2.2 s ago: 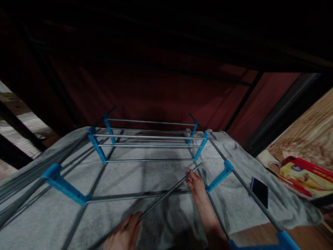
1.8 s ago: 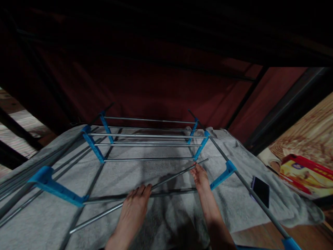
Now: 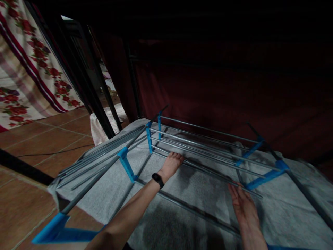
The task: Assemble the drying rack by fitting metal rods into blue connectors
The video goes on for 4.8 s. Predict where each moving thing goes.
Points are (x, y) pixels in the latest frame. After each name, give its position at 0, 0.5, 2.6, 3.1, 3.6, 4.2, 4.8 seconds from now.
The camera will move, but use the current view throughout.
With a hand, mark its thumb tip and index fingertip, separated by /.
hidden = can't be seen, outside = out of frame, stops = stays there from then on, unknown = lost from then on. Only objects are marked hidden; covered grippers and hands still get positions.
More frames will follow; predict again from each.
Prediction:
silver metal rod: (195, 165) (196, 165) (190, 156) stops
left hand: (181, 161)/(182, 162) (180, 161)/(183, 160) (256, 183)/(249, 182) (257, 184)/(249, 181) (256, 182)/(250, 181) (249, 181)/(248, 180) (250, 181)/(252, 179)
right hand: (238, 187)/(239, 188) (239, 186)/(241, 192) (252, 185)/(251, 177) stops

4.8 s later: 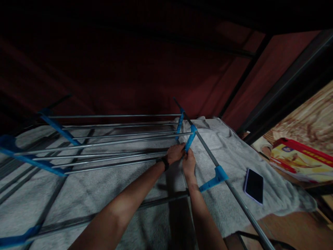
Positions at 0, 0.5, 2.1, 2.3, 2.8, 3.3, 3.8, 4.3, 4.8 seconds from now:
left hand: (184, 152)/(186, 149) (182, 154)/(182, 150) (160, 159)/(167, 151) (159, 159)/(167, 151) (155, 149)/(156, 148) (155, 152)/(156, 153) (156, 152)/(158, 153) (159, 146)/(162, 143) (165, 146)/(167, 142)
right hand: (186, 155)/(185, 148) (185, 155)/(184, 149) (177, 168)/(176, 161) (175, 174)/(172, 168) (173, 177)/(171, 168) stops

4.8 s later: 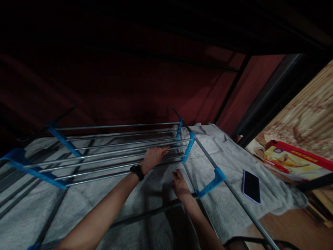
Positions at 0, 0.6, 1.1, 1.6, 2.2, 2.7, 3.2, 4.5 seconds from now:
left hand: (167, 152)/(169, 148) (170, 153)/(174, 149) (179, 151)/(181, 149) (189, 151)/(187, 149) (188, 150)/(187, 149) (188, 150)/(186, 151) (187, 150)/(186, 150) (170, 157)/(172, 154)
right hand: (175, 183)/(173, 173) (175, 183)/(173, 173) (175, 184)/(172, 173) (178, 177)/(175, 169) (188, 154)/(186, 148) (188, 153)/(186, 148) (188, 153)/(186, 148) (185, 159)/(186, 159)

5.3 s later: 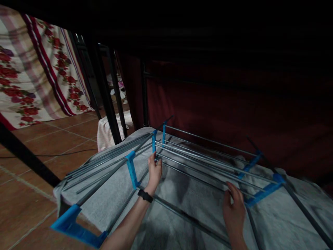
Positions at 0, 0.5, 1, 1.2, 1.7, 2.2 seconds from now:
left hand: (159, 160)/(156, 153) (157, 145)/(155, 138) (156, 140)/(157, 137) stops
right hand: (229, 194)/(228, 184) (181, 154)/(176, 148) (170, 145)/(166, 142) stops

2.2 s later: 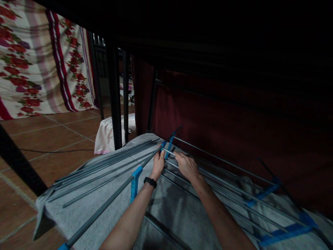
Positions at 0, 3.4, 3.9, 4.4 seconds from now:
metal drying rack with blue connectors: (199, 199) (210, 200) (195, 193) hidden
right hand: (177, 159)/(173, 154) (199, 183)/(196, 171) outside/(273, 248) unknown

